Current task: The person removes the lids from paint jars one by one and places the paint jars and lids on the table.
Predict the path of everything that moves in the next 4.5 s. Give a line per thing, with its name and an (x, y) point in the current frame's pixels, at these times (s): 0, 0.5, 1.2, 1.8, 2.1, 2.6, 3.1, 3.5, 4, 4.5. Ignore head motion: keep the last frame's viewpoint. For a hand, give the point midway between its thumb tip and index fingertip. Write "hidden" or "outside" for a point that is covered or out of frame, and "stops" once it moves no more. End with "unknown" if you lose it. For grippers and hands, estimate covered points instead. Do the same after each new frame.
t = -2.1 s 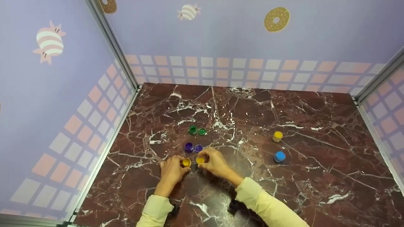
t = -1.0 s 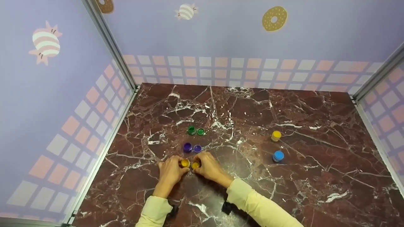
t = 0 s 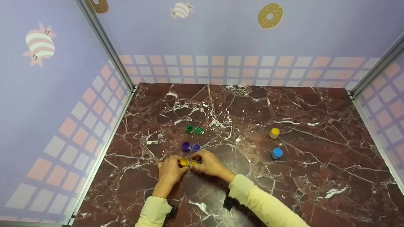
right hand: (189, 160) (200, 155) (226, 148) (251, 143) (262, 141) (277, 140) (276, 143) (274, 145) (272, 145) (270, 147)

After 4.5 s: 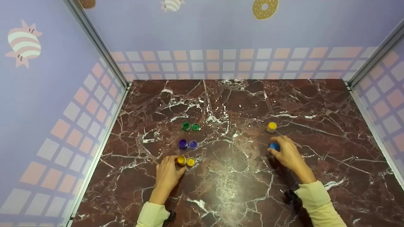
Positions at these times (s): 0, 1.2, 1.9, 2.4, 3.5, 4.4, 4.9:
blue paint jar: (273, 149) (267, 153) (261, 157) (256, 160) (247, 168) (240, 171) (239, 172)
blue paint jar lid: (274, 146) (267, 151) (262, 154) (257, 158) (247, 166) (241, 169) (240, 170)
left hand: (180, 160) (186, 170) (204, 167) (215, 166) (233, 165) (237, 166) (237, 167)
right hand: (267, 142) (262, 148) (257, 151) (251, 155) (242, 163) (237, 166) (237, 166)

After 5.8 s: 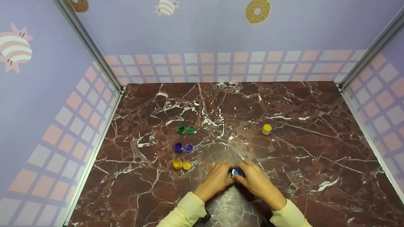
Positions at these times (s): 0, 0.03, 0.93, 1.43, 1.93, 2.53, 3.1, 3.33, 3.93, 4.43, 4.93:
right hand: (231, 170) (231, 170) (231, 170) (234, 174) (239, 156) (231, 168) (230, 170) (229, 171) (230, 173) (239, 156) (231, 167)

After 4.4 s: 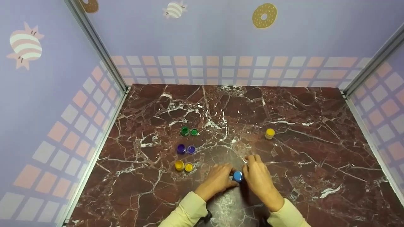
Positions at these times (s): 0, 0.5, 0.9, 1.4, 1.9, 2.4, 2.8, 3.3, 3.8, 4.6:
right hand: (242, 160) (233, 170) (233, 173) (233, 176) (232, 173) (236, 165) (233, 172) (232, 174) (234, 177) (231, 175)

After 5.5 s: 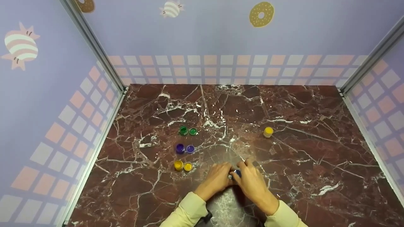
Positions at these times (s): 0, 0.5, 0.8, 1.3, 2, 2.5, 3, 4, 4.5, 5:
blue paint jar: (235, 176) hidden hidden hidden (234, 176) (236, 176) (236, 174) (228, 154) (224, 145) (221, 139)
blue paint jar lid: (238, 173) (234, 172) (234, 173) (235, 174) (236, 175) (244, 173) (249, 172) (255, 168) stops
left hand: (232, 174) (230, 174) (229, 174) (229, 174) (232, 174) (233, 175) (234, 173) (226, 153) (222, 144) (219, 138)
right hand: (233, 167) (232, 171) (231, 172) (232, 174) (234, 172) (240, 170) (244, 170) (250, 166) stops

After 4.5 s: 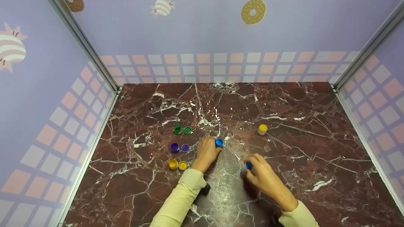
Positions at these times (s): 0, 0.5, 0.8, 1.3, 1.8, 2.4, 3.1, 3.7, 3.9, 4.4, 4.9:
blue paint jar: (218, 143) (216, 137) (214, 134) (210, 128) stops
blue paint jar lid: (249, 165) (249, 165) (249, 164) (249, 163) (249, 161) (245, 149) (242, 131) (238, 127) (237, 127) (234, 127) (229, 126)
left hand: (216, 142) (214, 136) (212, 134) (208, 129) stops
right hand: (244, 163) (244, 162) (244, 161) (244, 161) (243, 158) (243, 146) (240, 130) (236, 124) (235, 125) (231, 125) (226, 125)

